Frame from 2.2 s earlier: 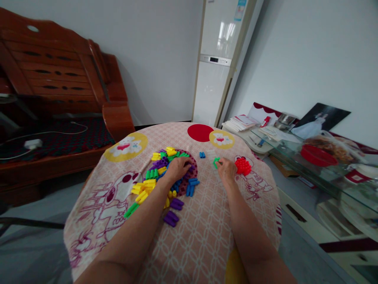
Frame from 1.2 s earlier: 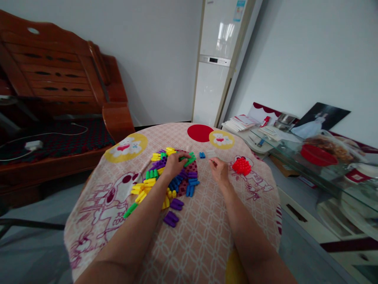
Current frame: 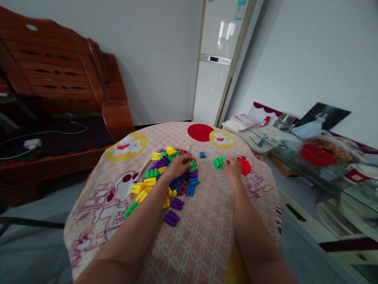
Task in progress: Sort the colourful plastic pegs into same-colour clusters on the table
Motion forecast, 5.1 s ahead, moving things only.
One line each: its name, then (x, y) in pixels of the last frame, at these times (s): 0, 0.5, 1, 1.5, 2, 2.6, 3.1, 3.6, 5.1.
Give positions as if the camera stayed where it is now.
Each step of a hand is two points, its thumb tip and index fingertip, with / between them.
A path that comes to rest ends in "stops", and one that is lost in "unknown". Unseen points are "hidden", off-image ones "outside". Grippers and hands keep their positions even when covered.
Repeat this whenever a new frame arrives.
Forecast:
green peg block: (193, 166) (193, 165) (195, 166) (215, 159) (215, 162) hidden hidden hidden hidden
green peg block: hidden hidden hidden hidden (175, 157) (175, 157) (174, 159) (188, 165) (222, 165)
left hand: (193, 165)/(196, 161) (193, 163)/(195, 161) (195, 164)/(196, 161) (184, 155)/(185, 152) (170, 153)/(174, 149) (173, 160)/(172, 157) (176, 162)/(174, 153) (181, 165)/(183, 161) (188, 163)/(191, 159)
right hand: (225, 161)/(225, 163) (226, 159)/(224, 163) (198, 167)/(197, 170) (216, 160)/(216, 161) (214, 163)/(216, 163) (212, 161)/(213, 164) (210, 162)/(211, 165) (203, 166)/(202, 166) (227, 165)/(225, 165)

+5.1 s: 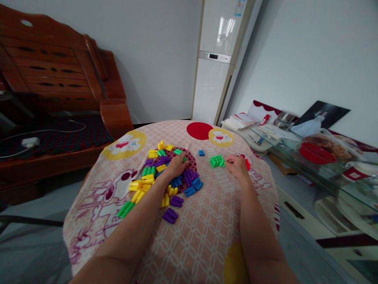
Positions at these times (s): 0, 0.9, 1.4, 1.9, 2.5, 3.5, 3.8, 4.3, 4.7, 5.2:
green peg block: (185, 159) (192, 167) (192, 169) (206, 161) (220, 163) hidden hidden (218, 165) (218, 165) hidden
green peg block: (178, 151) (178, 151) (178, 151) (178, 151) (178, 151) (179, 152) (184, 164) (183, 162) (183, 163) (195, 160)
green peg block: (162, 153) (162, 153) (162, 153) (162, 153) (162, 153) (162, 153) (162, 153) (170, 156) (177, 158) (188, 160)
left hand: (187, 161)/(190, 157) (198, 154)/(199, 163) (197, 156)/(195, 159) (190, 152)/(190, 147) (170, 149)/(171, 146) (182, 162)/(184, 156) (182, 158)/(183, 160) (170, 157)/(170, 155) (178, 161)/(182, 157) (192, 162)/(196, 157)
right hand: (226, 163)/(224, 163) (194, 165)/(195, 170) (193, 172)/(196, 170) (208, 163)/(208, 165) (221, 166)/(218, 164) (208, 164)/(207, 165) (203, 167)/(202, 168) (180, 172)/(179, 163) (183, 173)/(180, 170) (195, 164)/(195, 165)

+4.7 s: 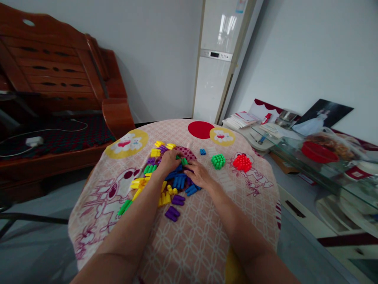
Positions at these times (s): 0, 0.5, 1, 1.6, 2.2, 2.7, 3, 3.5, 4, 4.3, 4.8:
green peg block: (184, 162) (197, 159) (209, 157) (224, 162) (225, 162) (225, 162) (225, 162) (225, 162) hidden hidden hidden
green peg block: (178, 157) (190, 159) (200, 165) (197, 163) (199, 164) (201, 160) (206, 182) (207, 184) (203, 163) (215, 159) (212, 163)
left hand: (179, 160)/(183, 156) (194, 161)/(197, 156) (203, 163)/(206, 158) (198, 161)/(201, 157) (197, 163)/(204, 153) (198, 162)/(204, 158) (196, 162)/(200, 158) (196, 164)/(200, 160) (201, 163)/(202, 163) (178, 151)/(179, 149) (151, 160)/(151, 160)
right hand: (184, 172)/(182, 169) (197, 163)/(197, 164) (211, 160)/(211, 152) (228, 166)/(225, 160) (206, 162)/(201, 160) (205, 162)/(204, 159) (212, 162)/(209, 162) (205, 184)/(208, 183) (204, 166)/(204, 161) (215, 159)/(214, 155) (213, 164)/(212, 164)

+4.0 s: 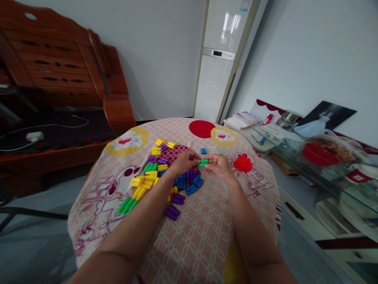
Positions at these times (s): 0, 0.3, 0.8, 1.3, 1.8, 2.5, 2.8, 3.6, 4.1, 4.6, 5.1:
green peg block: (204, 163) (215, 159) (212, 162) (213, 162) (213, 162) (213, 162) (213, 162) (213, 162) (213, 162) hidden hidden
green peg block: (152, 167) (152, 167) (152, 167) (151, 170) (193, 164) (221, 161) (221, 167) stops
left hand: (201, 163)/(202, 163) (179, 150)/(180, 147) (151, 158)/(151, 158) (155, 166)/(156, 159) (192, 159)/(193, 155) (196, 158)/(197, 156) (196, 160)/(198, 158) (166, 148)/(166, 146) (165, 149)/(166, 144) (178, 149)/(173, 145) (194, 152)/(196, 145)
right hand: (204, 165)/(204, 160) (216, 159)/(215, 155) (214, 164)/(212, 164) (214, 161)/(212, 159) (202, 160)/(199, 158) (225, 161)/(223, 157) (227, 168)/(222, 166) (223, 172)/(228, 177) (212, 181)/(214, 185) (212, 179)/(212, 183) (212, 179)/(211, 183)

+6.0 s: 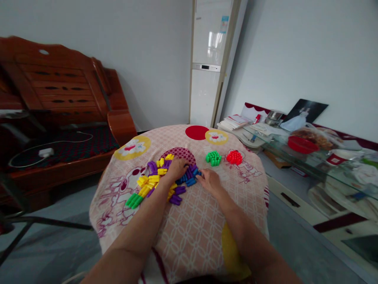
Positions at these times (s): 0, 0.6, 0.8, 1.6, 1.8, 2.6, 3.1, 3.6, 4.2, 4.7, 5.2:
blue peg block: hidden hidden hidden (210, 172) (225, 173) (242, 163) (242, 169) stops
blue peg block: (197, 172) (244, 167) (243, 169) (241, 168) (243, 169) stops
blue peg block: hidden hidden hidden hidden hidden hidden hidden hidden (184, 165) (189, 162) (217, 169)
left hand: (187, 167)/(189, 167) (179, 162)/(180, 163) (180, 169)/(178, 171) (206, 172)/(207, 171) (221, 173)/(224, 171) (229, 172)/(228, 169) (228, 177)/(231, 174) (226, 176)/(229, 174) (183, 165)/(183, 163) (191, 164)/(192, 161) (214, 173)/(219, 169)
right hand: (196, 176)/(198, 174) (244, 168)/(246, 168) (245, 171)/(246, 172) (247, 168)/(246, 168) (255, 168)/(247, 171) (243, 166)/(242, 167) (245, 172)/(245, 174) (247, 170)/(248, 172) (238, 168)/(237, 170) (217, 171)/(215, 173) (221, 167)/(220, 172)

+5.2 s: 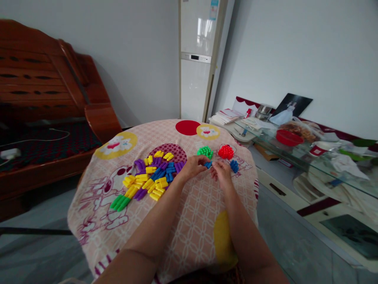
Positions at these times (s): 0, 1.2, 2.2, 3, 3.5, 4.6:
blue peg block: (208, 165) (235, 163) (231, 165) stops
blue peg block: hidden (171, 165) (206, 162) (233, 164) stops
left hand: (206, 169)/(211, 164) (170, 166)/(174, 160) (205, 160)/(202, 161) (174, 156)/(174, 155) (171, 164)/(173, 161) (171, 170)/(174, 168)
right hand: (213, 163)/(212, 168) (225, 164)/(224, 162) (207, 166)/(205, 170) (237, 166)/(237, 166) (234, 167)/(234, 167) (210, 170)/(208, 172)

